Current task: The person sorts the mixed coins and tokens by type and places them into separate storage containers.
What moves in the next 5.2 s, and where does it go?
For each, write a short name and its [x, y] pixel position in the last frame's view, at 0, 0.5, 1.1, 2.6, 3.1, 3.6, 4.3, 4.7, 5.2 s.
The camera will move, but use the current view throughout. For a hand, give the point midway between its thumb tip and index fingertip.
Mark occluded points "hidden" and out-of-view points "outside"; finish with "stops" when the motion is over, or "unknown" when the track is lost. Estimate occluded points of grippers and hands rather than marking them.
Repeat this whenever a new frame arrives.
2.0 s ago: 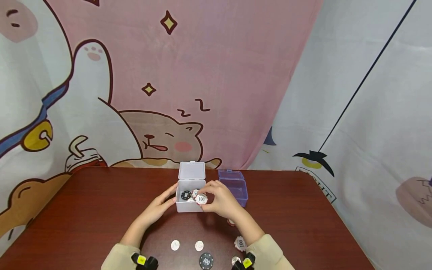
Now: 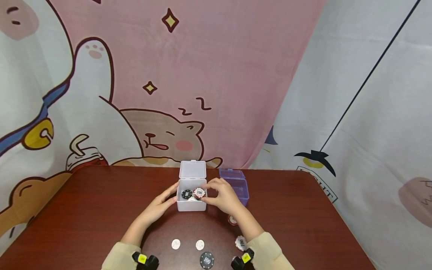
red poker chip: [232, 220] [232, 220] [232, 220] [232, 221] [228, 222] [215, 217] [205, 202] [200, 193] [198, 190]
right hand: [206, 194] [214, 205] [225, 216] [235, 223] [230, 224] [218, 219] [207, 205] [202, 196] [200, 192]

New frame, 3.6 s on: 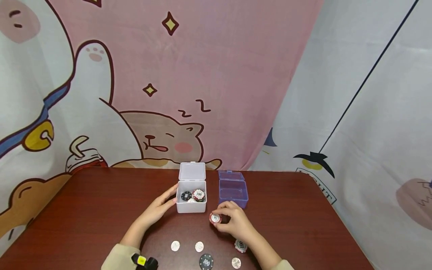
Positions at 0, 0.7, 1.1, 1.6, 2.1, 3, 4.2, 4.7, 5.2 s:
red poker chip: [215, 218] [205, 204] [199, 195] stops
right hand: [217, 221] [207, 206] [202, 197] [199, 193] [199, 192] [205, 203] [209, 242] [209, 257] [210, 264]

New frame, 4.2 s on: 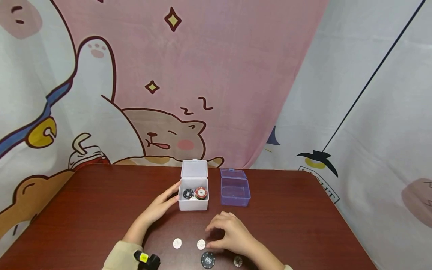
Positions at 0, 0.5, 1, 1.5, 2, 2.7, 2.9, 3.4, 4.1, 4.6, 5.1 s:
black poker chip: [208, 259] [208, 259] [208, 260] [209, 260] [209, 258] [209, 243] [208, 237] [205, 222] [202, 201] [201, 193] [200, 190]
right hand: [211, 241] [211, 256] [212, 262] [212, 263] [213, 260] [213, 245] [212, 239] [209, 224] [206, 203] [206, 194] [203, 191]

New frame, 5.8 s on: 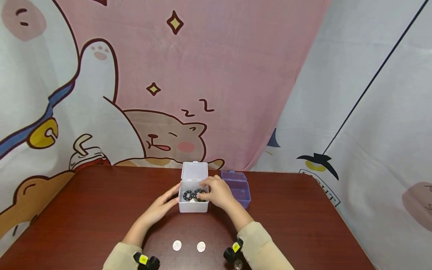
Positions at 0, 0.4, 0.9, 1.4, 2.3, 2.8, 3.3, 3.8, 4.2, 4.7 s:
white poker chip: [243, 245] [243, 245] [243, 245] [243, 245] [243, 245] [243, 245] [244, 245] [243, 246] [241, 241] [235, 234]
right hand: [203, 192] [203, 192] [207, 203] [217, 214] [234, 234] [243, 243] [245, 249] [245, 248] [244, 243] [237, 236]

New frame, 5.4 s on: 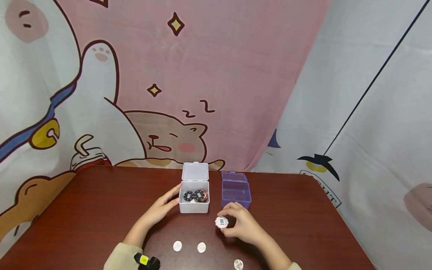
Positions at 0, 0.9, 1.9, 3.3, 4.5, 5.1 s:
white poker chip: [221, 222] [205, 202] [196, 193] stops
right hand: [224, 224] [208, 204] [198, 195] [200, 190] [229, 186] [245, 186]

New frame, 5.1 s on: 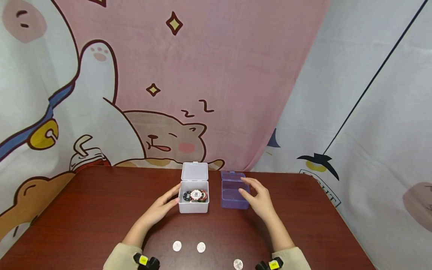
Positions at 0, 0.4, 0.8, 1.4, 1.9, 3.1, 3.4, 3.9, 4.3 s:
left hand: [184, 193] [184, 193] [184, 193] [184, 193] [184, 192] [178, 217] [179, 229] [184, 243] [185, 247]
right hand: [245, 185] [251, 188] [255, 188] stops

